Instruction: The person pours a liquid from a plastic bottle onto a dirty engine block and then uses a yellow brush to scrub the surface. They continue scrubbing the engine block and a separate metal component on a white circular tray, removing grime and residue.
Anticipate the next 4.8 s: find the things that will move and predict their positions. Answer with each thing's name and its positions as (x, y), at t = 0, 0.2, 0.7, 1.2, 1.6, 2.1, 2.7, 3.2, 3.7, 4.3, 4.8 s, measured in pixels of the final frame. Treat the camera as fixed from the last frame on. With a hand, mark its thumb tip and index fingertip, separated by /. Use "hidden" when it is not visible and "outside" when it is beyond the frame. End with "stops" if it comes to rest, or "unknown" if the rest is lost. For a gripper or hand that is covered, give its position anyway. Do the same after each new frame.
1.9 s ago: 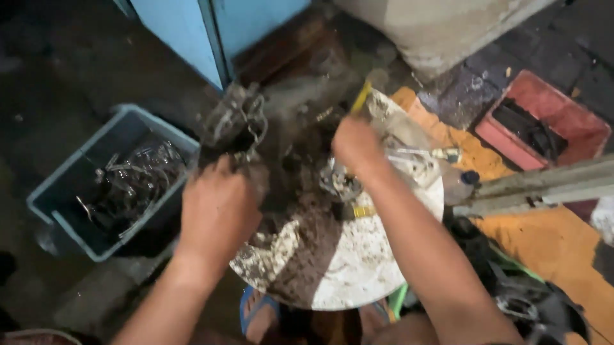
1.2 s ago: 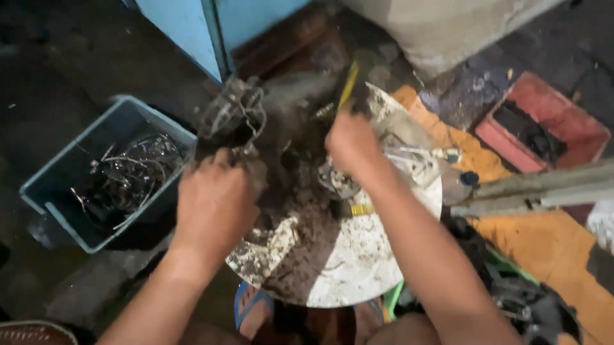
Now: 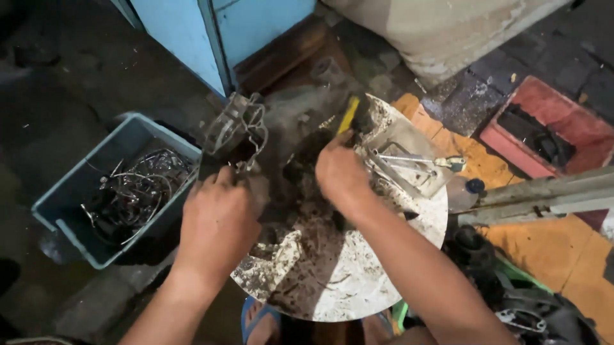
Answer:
yellow scrub brush: (343, 129) (356, 120) (360, 115) (350, 106) (333, 117) (348, 110) (337, 124) (336, 119) (338, 92) (334, 110) (338, 141)
right hand: (333, 163)/(349, 142) (339, 149)/(351, 139) (351, 139)/(359, 129) (346, 140)/(348, 139) (330, 153)/(340, 131) (343, 140)/(351, 128) (335, 150)/(342, 128) (336, 145)/(336, 128) (351, 119)/(354, 110) (332, 132)/(334, 113) (324, 159)/(334, 140)

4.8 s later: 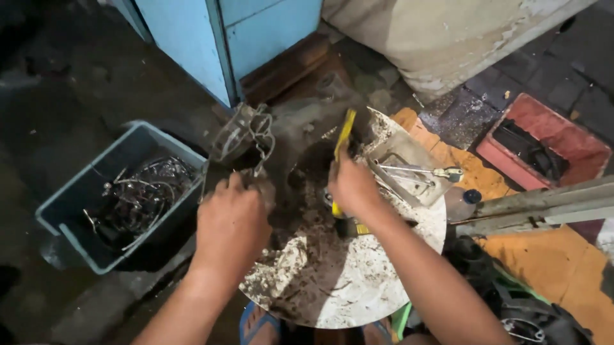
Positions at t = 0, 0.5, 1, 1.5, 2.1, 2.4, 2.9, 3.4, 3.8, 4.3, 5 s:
yellow scrub brush: (341, 151) (333, 147) (333, 148) (318, 164) (332, 145) (347, 129) (339, 138) (331, 146) (356, 132) (366, 139) (349, 142)
left hand: (254, 217)/(249, 206) (256, 226)/(250, 211) (252, 223)/(248, 209) (256, 235)/(249, 207) (250, 218)/(248, 206) (257, 229)/(249, 207) (253, 218)/(248, 206) (255, 218)/(251, 205) (252, 220)/(249, 206) stops
right hand: (327, 168)/(336, 151) (322, 156)/(332, 145) (322, 157)/(332, 143) (308, 179)/(316, 156) (326, 160)/(331, 141) (342, 136)/(350, 120) (332, 149)/(341, 134) (325, 154)/(337, 139) (351, 135)/(358, 129) (354, 141)/(365, 144) (338, 147)/(346, 142)

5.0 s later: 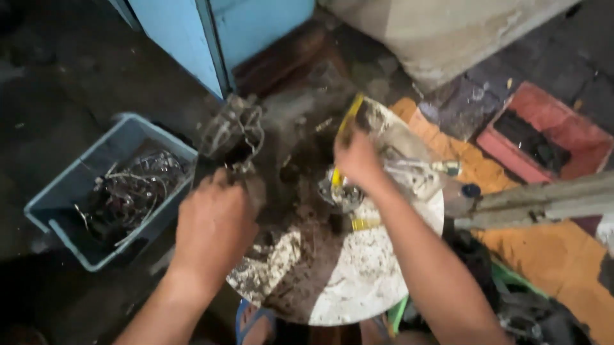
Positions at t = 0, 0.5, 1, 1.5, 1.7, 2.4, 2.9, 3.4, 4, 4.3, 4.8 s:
yellow scrub brush: (343, 134) (337, 143) (342, 137) (351, 123) (333, 126) (326, 129) (331, 98) (324, 89) (353, 105) (337, 104) (315, 87)
left hand: (238, 214)/(237, 201) (226, 220)/(243, 207) (239, 218)/(238, 200) (240, 215)/(237, 201) (241, 215)/(235, 202) (242, 218)/(237, 203) (244, 221)/(238, 203) (242, 221)/(238, 202) (252, 218)/(243, 200) (246, 213)/(244, 203) (245, 213)/(240, 203)
right hand: (332, 139)/(341, 133) (332, 146)/(329, 135) (336, 141)/(346, 125) (341, 128)/(355, 112) (326, 136)/(335, 120) (321, 147)/(324, 120) (331, 140)/(328, 105) (322, 105)/(320, 86) (352, 114)/(352, 108) (337, 124)/(336, 109) (326, 88)/(318, 94)

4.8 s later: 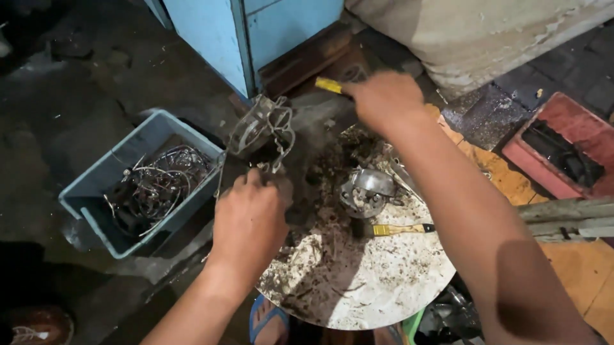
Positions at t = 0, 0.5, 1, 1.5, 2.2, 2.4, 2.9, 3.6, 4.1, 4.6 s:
yellow scrub brush: (345, 90) (350, 111) (322, 181) (309, 200) (311, 152) (324, 118) (309, 131) (318, 179) (325, 201) (307, 181)
left hand: (271, 212)/(267, 202) (275, 206)/(271, 203) (277, 200)/(274, 200) (279, 216)/(270, 200) (274, 207)/(271, 200) (273, 206)/(271, 200) (278, 208)/(275, 204) (278, 203)/(276, 198) (275, 203)/(274, 202) (273, 203)/(270, 197)
right hand: (358, 92)/(348, 97) (369, 164)/(355, 126) (316, 200)/(317, 168) (307, 218)/(300, 186) (317, 192)/(309, 165) (332, 161)/(332, 151) (334, 167)/(319, 145) (326, 222)/(316, 177) (335, 230)/(323, 212) (321, 208)/(306, 181)

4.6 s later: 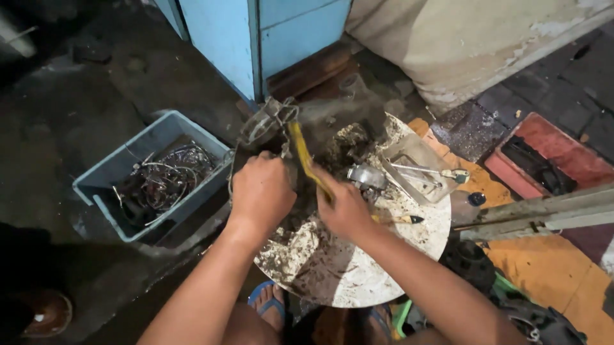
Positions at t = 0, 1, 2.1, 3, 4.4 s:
yellow scrub brush: (309, 168) (307, 157) (317, 155) (314, 136) (323, 163)
right hand: (320, 193)/(308, 168) (318, 169)/(313, 152) (318, 180)/(314, 159) (322, 171)/(314, 149) (328, 193)/(322, 178)

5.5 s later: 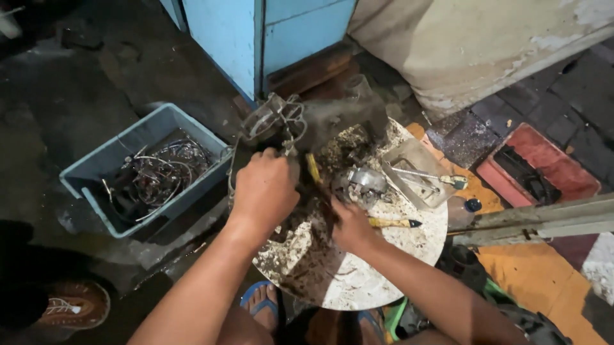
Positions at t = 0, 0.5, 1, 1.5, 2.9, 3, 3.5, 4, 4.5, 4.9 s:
yellow scrub brush: (319, 187) (334, 172) (325, 160) (336, 148) (343, 155) (328, 162) (364, 131) (352, 122) (339, 116) (316, 175)
right hand: (331, 221)/(329, 198) (335, 182)/(339, 160) (317, 163)/(330, 146) (337, 142)/(344, 132) (337, 158)/(343, 142) (317, 169)/(328, 148) (358, 139)/(361, 123) (358, 139)/(349, 123) (343, 144)/(343, 124) (311, 187)/(311, 174)

